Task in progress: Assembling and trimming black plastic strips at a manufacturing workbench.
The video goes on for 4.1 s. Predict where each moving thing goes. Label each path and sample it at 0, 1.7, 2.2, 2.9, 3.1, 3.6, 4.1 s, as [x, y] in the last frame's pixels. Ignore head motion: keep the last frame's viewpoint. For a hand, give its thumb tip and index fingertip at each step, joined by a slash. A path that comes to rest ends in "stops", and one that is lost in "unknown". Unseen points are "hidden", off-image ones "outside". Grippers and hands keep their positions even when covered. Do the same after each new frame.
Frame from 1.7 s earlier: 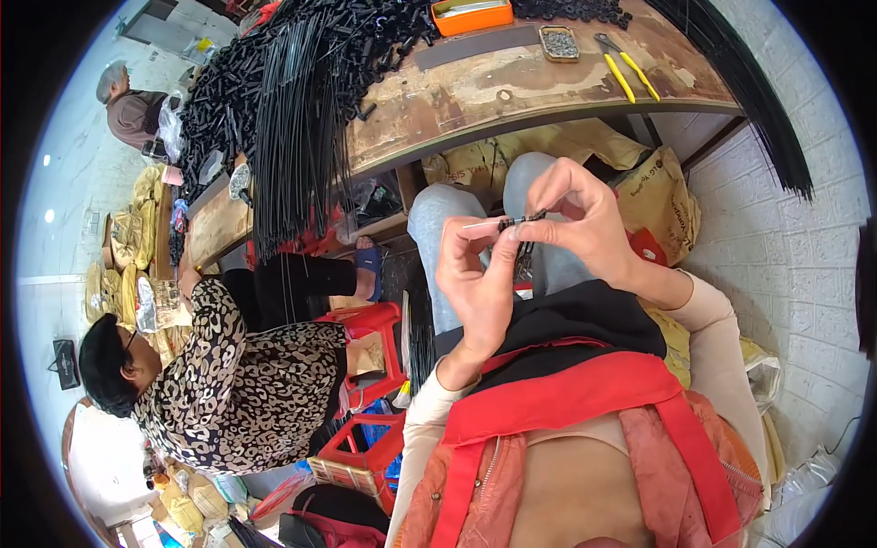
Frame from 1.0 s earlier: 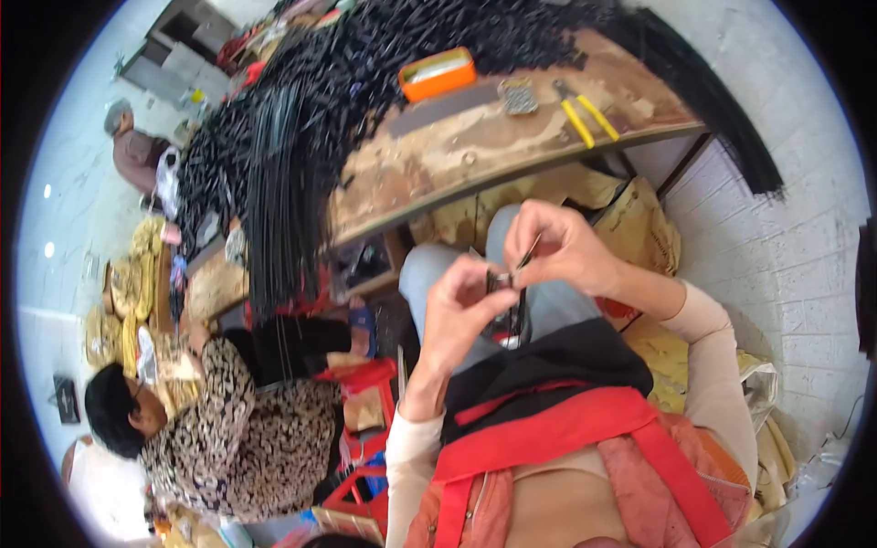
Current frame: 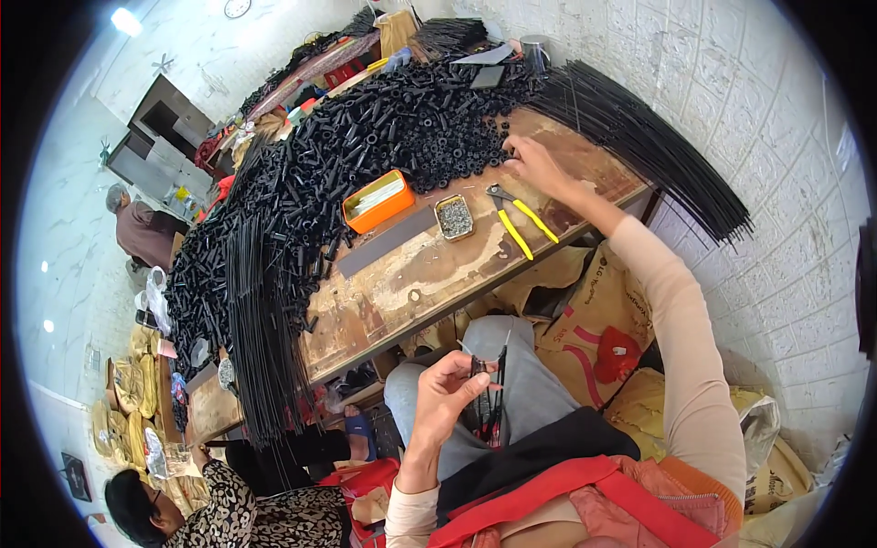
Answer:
wired bundle of black ribs: [489, 400] [484, 454] [444, 447] [417, 439] [416, 437] [432, 424] [442, 420]
black plastic ring cap: hidden [494, 405] [411, 388] [357, 392] [351, 387] [369, 365] [382, 366]
left hand: [487, 378]/[484, 370] [487, 415]/[493, 399] [431, 411]/[408, 404] [365, 410]/[364, 377] [362, 403]/[349, 366] [388, 371]/[361, 344] [398, 369]/[374, 342]
right hand: [509, 166]/[511, 153] [507, 419]/[508, 399] [436, 410]/[419, 376] [417, 427]/[422, 425] [408, 423]/[419, 420] [419, 406]/[436, 400] [429, 405]/[444, 400]

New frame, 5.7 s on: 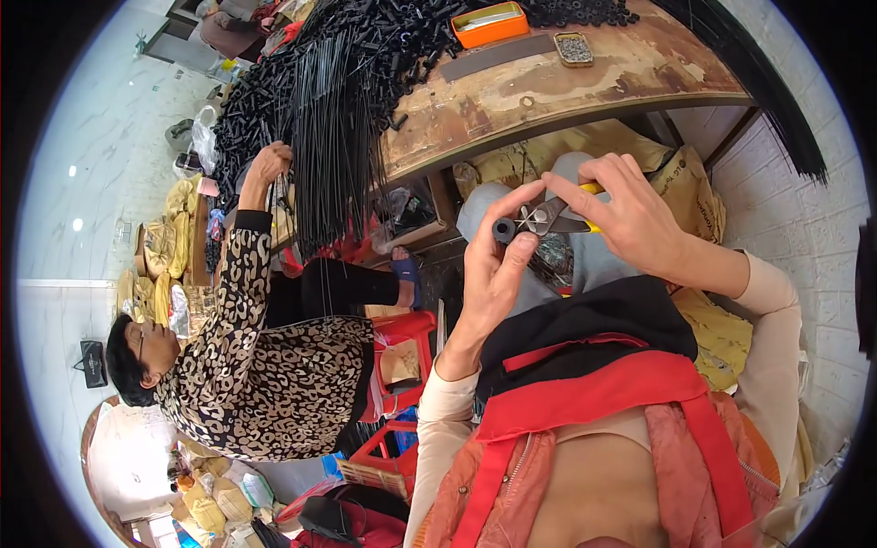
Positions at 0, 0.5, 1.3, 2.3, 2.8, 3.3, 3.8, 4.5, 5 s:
wired bundle of black ribs: [545, 260] [564, 257] [591, 239] [528, 255] [526, 258] [514, 205] [528, 191] [518, 256] [528, 265]
black plastic ring cap: [504, 229] [541, 226] [565, 201] [495, 223] [499, 225] [464, 163] [511, 157] [496, 203] [520, 212]
yellow-handled pliers: [575, 210] [616, 229] [650, 229] [569, 240] [566, 238] [574, 126] [567, 45] [563, 77] [588, 201]
left hand: [533, 233]/[528, 189] [571, 237]/[570, 204] [589, 220]/[594, 192] [513, 236]/[519, 195] [516, 238]/[514, 226] [469, 165]/[483, 145] [515, 156]/[530, 145] [500, 206]/[517, 177] [497, 215]/[543, 188]
right hand: [593, 208]/[552, 179] [619, 264]/[617, 220] [663, 286]/[649, 282] [570, 260]/[573, 248] [575, 248]/[593, 268] [588, 133]/[581, 120] [584, 52]/[581, 48] [546, 104]/[534, 100] [561, 213]/[560, 201]

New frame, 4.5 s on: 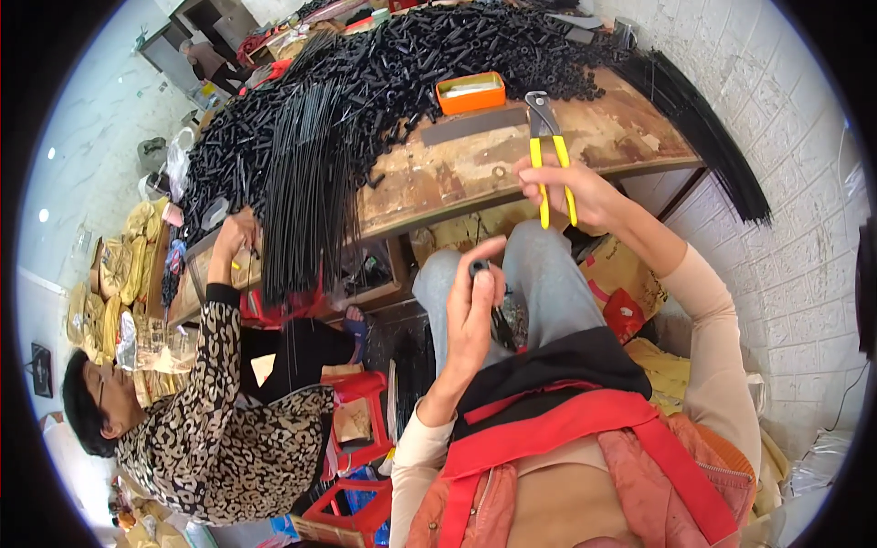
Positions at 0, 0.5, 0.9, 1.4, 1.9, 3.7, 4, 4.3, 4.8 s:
wired bundle of black ribs: [499, 318] [510, 325] [511, 321] [476, 302] [499, 307] [406, 276] [345, 387] hidden hidden
black plastic ring cap: [480, 269] [504, 277] [510, 270] [443, 248] [484, 249] [251, 141] hidden hidden hidden
yellow-handled pliers: [548, 153] [572, 266] [569, 264] [519, 243] [560, 273] [595, 184] [619, 130] [629, 133] [622, 152]
left hand: [485, 272]/[499, 244] [487, 280]/[523, 256] [494, 275]/[524, 253] [424, 248]/[460, 218] [465, 247]/[502, 259] [234, 149]/[304, 130] [276, 284]/[276, 280] [415, 346]/[414, 341] [424, 371]/[421, 364]
right hand: [527, 177]/[514, 172] [540, 278]/[540, 267] [537, 279]/[535, 254] [526, 264]/[540, 267] [560, 282]/[578, 292] [590, 192]/[598, 195] [615, 128]/[618, 116] [631, 141]/[632, 135] [651, 133]/[649, 129]

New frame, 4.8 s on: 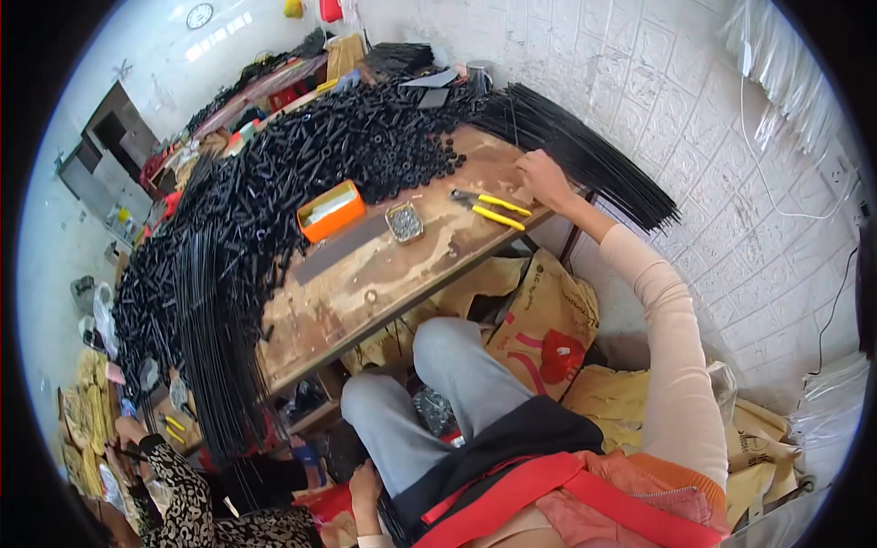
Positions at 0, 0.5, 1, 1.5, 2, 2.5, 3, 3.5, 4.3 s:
bunch of long black ribs: hidden [528, 142] [514, 136] [475, 94] [372, 56] [409, 187] [486, 248] [583, 137] [320, 395]
left hand: [379, 474]/[374, 468] [377, 465]/[375, 462] [379, 474]/[375, 470] [378, 475]/[370, 466] [406, 369]/[416, 348] [490, 179]/[510, 174] [492, 171]/[499, 172] [487, 219]/[506, 219] [356, 440]/[376, 399]
right hand: [520, 174]/[517, 171] [541, 162]/[543, 159] [533, 142]/[540, 140] [490, 89]/[495, 87] [385, 61]/[408, 62] [444, 206]/[459, 197] [540, 292]/[550, 285] [578, 150]/[565, 158] [223, 296]/[226, 313]

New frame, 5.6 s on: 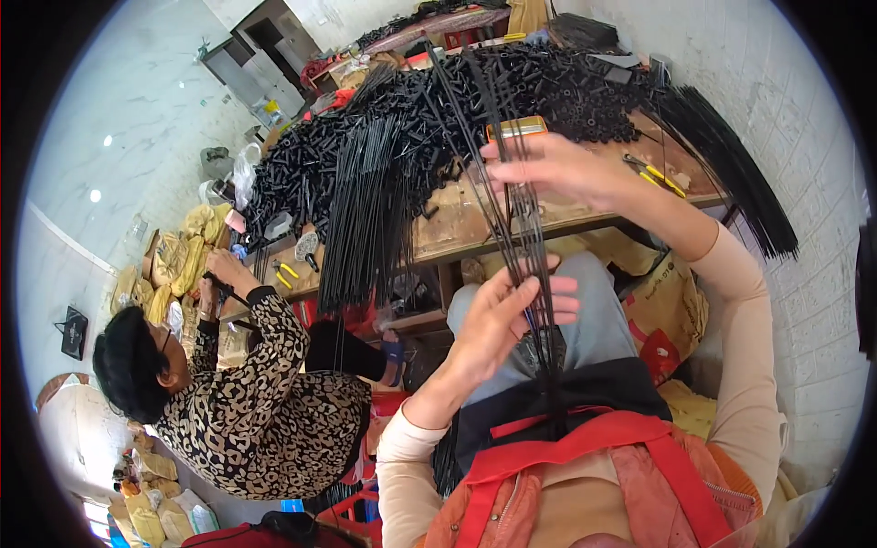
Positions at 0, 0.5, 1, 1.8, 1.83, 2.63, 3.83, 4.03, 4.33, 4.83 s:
bunch of long black ribs: [521, 240] [517, 214] [531, 218] [503, 217] [505, 217] [510, 172] [510, 201] [508, 199] [511, 199] [512, 206]
thin silver wire: hidden hidden hidden hidden hidden hidden [507, 157] [512, 157] [507, 162] [498, 176]
left hand: [537, 272]/[553, 250] [524, 220]/[538, 201] [527, 214]/[552, 216] [456, 171]/[469, 168] [467, 183]/[477, 180] [518, 199]/[520, 174] [500, 166]/[503, 157] [500, 166]/[504, 157] [510, 173]/[513, 161] [509, 228]/[507, 184]
right hand: [494, 158]/[484, 160] [482, 94]/[464, 122] [517, 148]/[488, 154] [504, 238]/[494, 235] [507, 239]/[497, 235] [516, 129]/[516, 128] [556, 171]/[513, 149] [557, 165]/[526, 144] [545, 167]/[520, 149] [536, 131]/[518, 117]

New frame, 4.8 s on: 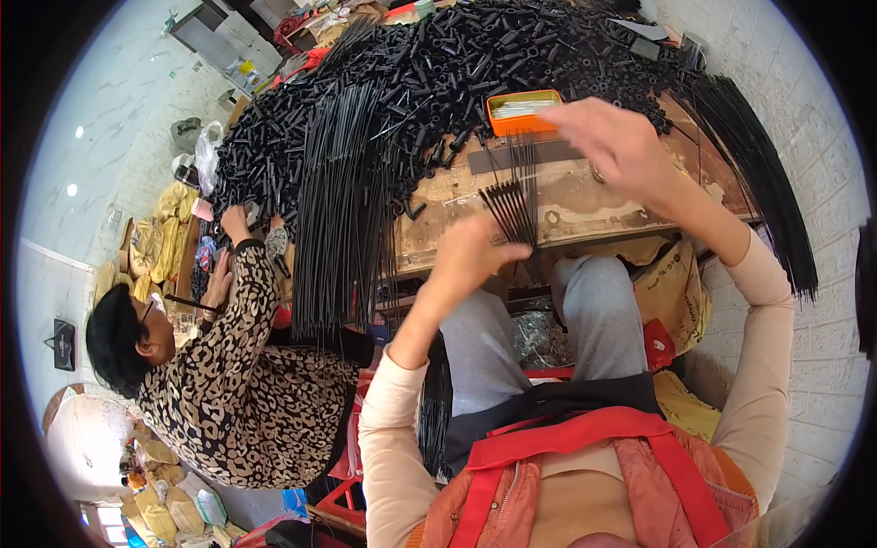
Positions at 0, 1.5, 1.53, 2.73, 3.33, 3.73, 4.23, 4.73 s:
bunch of long black ribs: [518, 226] hidden hidden [523, 224] [523, 220] [527, 264] stops
thin silver wire: [502, 186] hidden hidden [510, 260] [517, 275] [517, 414] stops
right hand: [563, 142]/[541, 122] [550, 148]/[531, 138] [550, 149]/[531, 138] [522, 142]/[521, 134] [528, 111]/[528, 111] [535, 128]/[524, 123] [541, 150]/[524, 144] [537, 152]/[520, 147]

